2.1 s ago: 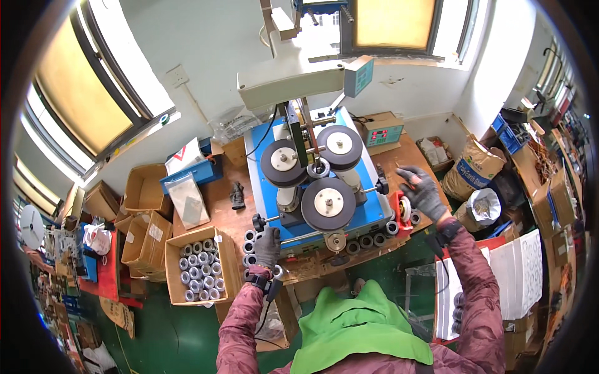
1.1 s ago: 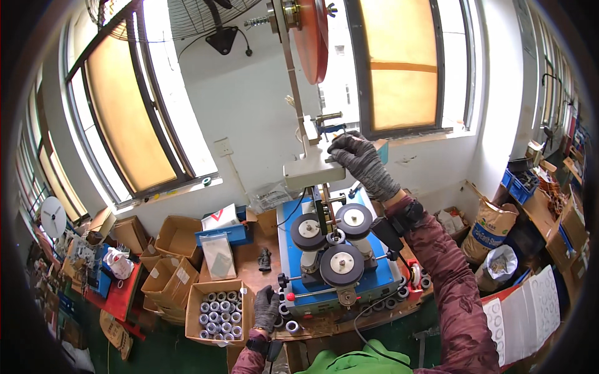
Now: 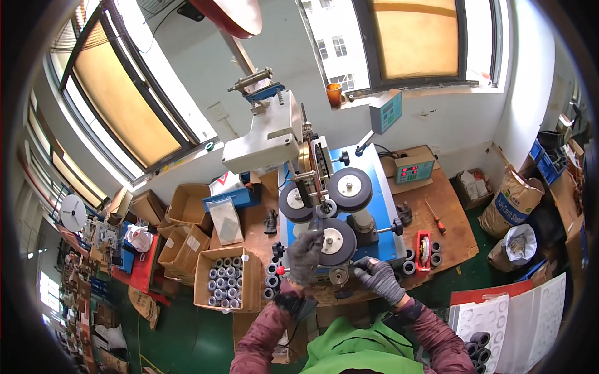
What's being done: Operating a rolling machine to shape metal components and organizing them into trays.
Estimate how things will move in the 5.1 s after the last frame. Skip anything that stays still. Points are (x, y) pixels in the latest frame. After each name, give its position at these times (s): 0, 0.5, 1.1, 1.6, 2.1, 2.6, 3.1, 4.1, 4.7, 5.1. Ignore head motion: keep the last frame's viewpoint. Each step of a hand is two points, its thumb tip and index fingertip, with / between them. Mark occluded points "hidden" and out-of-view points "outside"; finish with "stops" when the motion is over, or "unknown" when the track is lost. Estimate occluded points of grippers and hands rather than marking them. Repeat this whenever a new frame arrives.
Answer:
small dark snips: (316, 224) (308, 221) (315, 211) hidden hidden hidden hidden hidden hidden hidden
left hand: (324, 241)/(324, 234) (323, 229)/(322, 223) (322, 213)/(321, 209) (363, 275)/(360, 265) (393, 281)/(391, 274) (367, 301)/(363, 299) (306, 351)/(306, 351) (291, 342)/(293, 342) stops
right hand: (357, 271)/(357, 267) (365, 275)/(365, 273) (326, 199)/(328, 202) (332, 195)/(332, 190) (334, 194)/(332, 188) (341, 193)/(335, 182) (330, 197)/(331, 193) stops

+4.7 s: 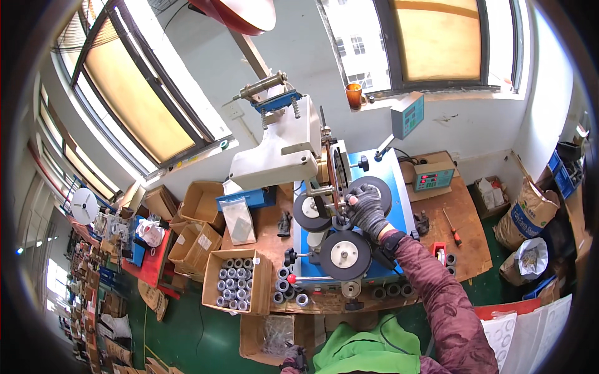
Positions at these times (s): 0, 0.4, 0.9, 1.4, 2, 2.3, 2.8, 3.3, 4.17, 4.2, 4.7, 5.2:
silver tape-wrapped metal ring: (302, 299) (302, 299) (302, 299) (302, 299) (307, 300) (309, 316) (275, 352) (215, 357) (206, 349) (206, 350) (203, 347) (214, 364)
small dark snips: hidden hidden hidden hidden (335, 332) (322, 322) (255, 362) (192, 370) (156, 345) (158, 344) (175, 335) (222, 309)
left hand: (299, 347)/(300, 345) (298, 347)/(299, 345) (295, 342)/(297, 343) (311, 327)/(314, 318) (311, 306)/(312, 299) (310, 314)/(310, 310) (279, 353)/(271, 344) (225, 361)/(210, 352) (204, 350)/(203, 346) (204, 351)/(203, 346) (199, 357)/(201, 349) (215, 364)/(216, 363)
right hand: (348, 209)/(350, 201) (350, 207)/(350, 200) (347, 208)/(348, 200) (330, 322)/(325, 310) (360, 344)/(358, 344) (348, 329)/(349, 330) (295, 355)/(296, 365) (228, 353)/(227, 361) (192, 340)/(192, 339) (192, 338)/(193, 338) (203, 333)/(203, 335) (244, 300)/(246, 302)

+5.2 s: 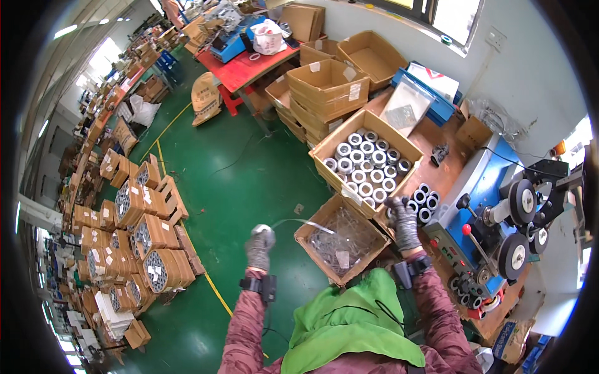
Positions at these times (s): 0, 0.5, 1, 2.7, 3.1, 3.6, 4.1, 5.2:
silver tape-wrapped metal ring: (262, 232) (312, 252) (318, 262) (415, 291) (426, 294) (422, 294) (419, 297) (449, 306)
small dark snips: (391, 204) (346, 254) (343, 258) (462, 281) stops
left hand: (267, 234)/(265, 231) (310, 249)/(313, 247) (317, 261)/(318, 258) (423, 293)/(420, 288) (434, 297)/(431, 292) (431, 296)/(427, 291) (428, 299)/(424, 293) (450, 314)/(453, 305)
right hand: (393, 201)/(387, 202) (354, 253)/(349, 258) (336, 256)/(331, 264) (469, 306)/(471, 310) (464, 322)/(464, 320) (468, 314)/(462, 316) (462, 314)/(459, 315) (459, 321)/(466, 311)

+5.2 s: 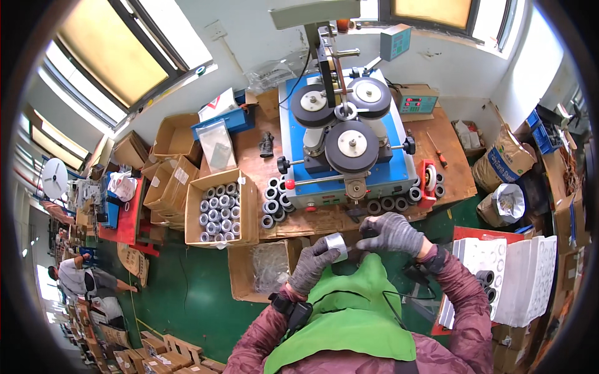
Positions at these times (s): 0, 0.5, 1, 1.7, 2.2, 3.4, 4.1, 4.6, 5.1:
silver tape-wrapped metal ring: (335, 248) (353, 249) (376, 230) (371, 223) (361, 225) (357, 243) (363, 242) (369, 235) (375, 238)
left hand: (338, 254)/(340, 242) (355, 262)/(347, 245) (358, 241)/(355, 236) (357, 247)/(353, 225) (365, 238)/(358, 223) (360, 249)/(352, 246) (367, 248)/(359, 245) (373, 245)/(365, 234) (373, 248)/(373, 232)
right hand: (359, 247)/(365, 231) (354, 252)/(353, 228) (365, 232)/(367, 219) (368, 228)/(369, 215) (387, 216)/(382, 205) (424, 201)/(429, 201) (423, 211)/(430, 211) (412, 229)/(414, 229) (380, 238)/(381, 227)

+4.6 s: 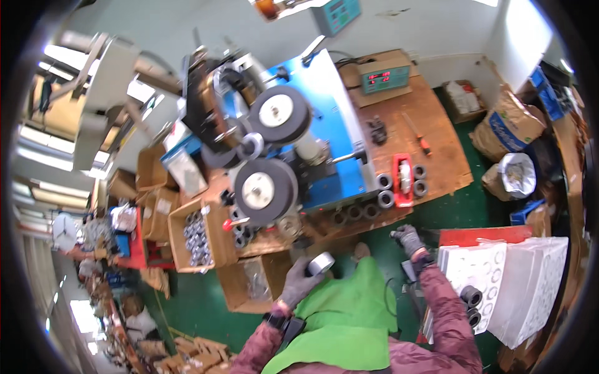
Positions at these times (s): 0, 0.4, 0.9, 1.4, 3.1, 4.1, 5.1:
silver tape-wrapped metal ring: (321, 264) (320, 273) (265, 265) (210, 236) hidden hidden hidden
left hand: (324, 276)/(318, 262) (319, 282)/(316, 267) (264, 275)/(271, 259) (221, 243)/(218, 238) (332, 275)/(333, 272) (365, 258)/(364, 253) (353, 301)/(355, 297)
right hand: (391, 235)/(394, 234) (322, 276)/(327, 260) (373, 260)/(374, 247) (384, 282)/(381, 283) (367, 360)/(368, 357) (362, 357)/(358, 355) (408, 363)/(409, 362)

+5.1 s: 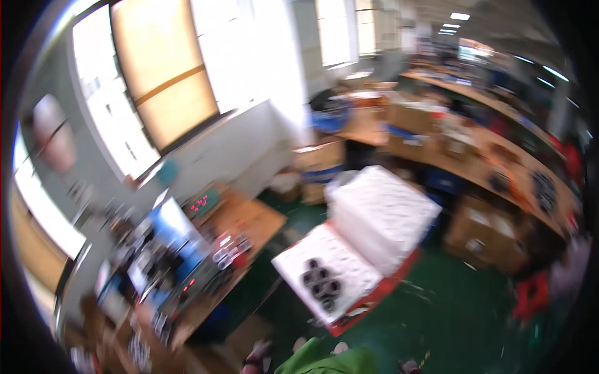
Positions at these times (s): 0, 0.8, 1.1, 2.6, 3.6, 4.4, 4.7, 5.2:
left hand: (271, 349)/(272, 347) outside outside outside outside (217, 373)/(216, 373) outside (220, 371)/(221, 372)
right hand: (399, 363)/(402, 362) (344, 353)/(350, 351) (314, 353)/(319, 349) (284, 263)/(292, 248) (282, 264)/(292, 258) stops

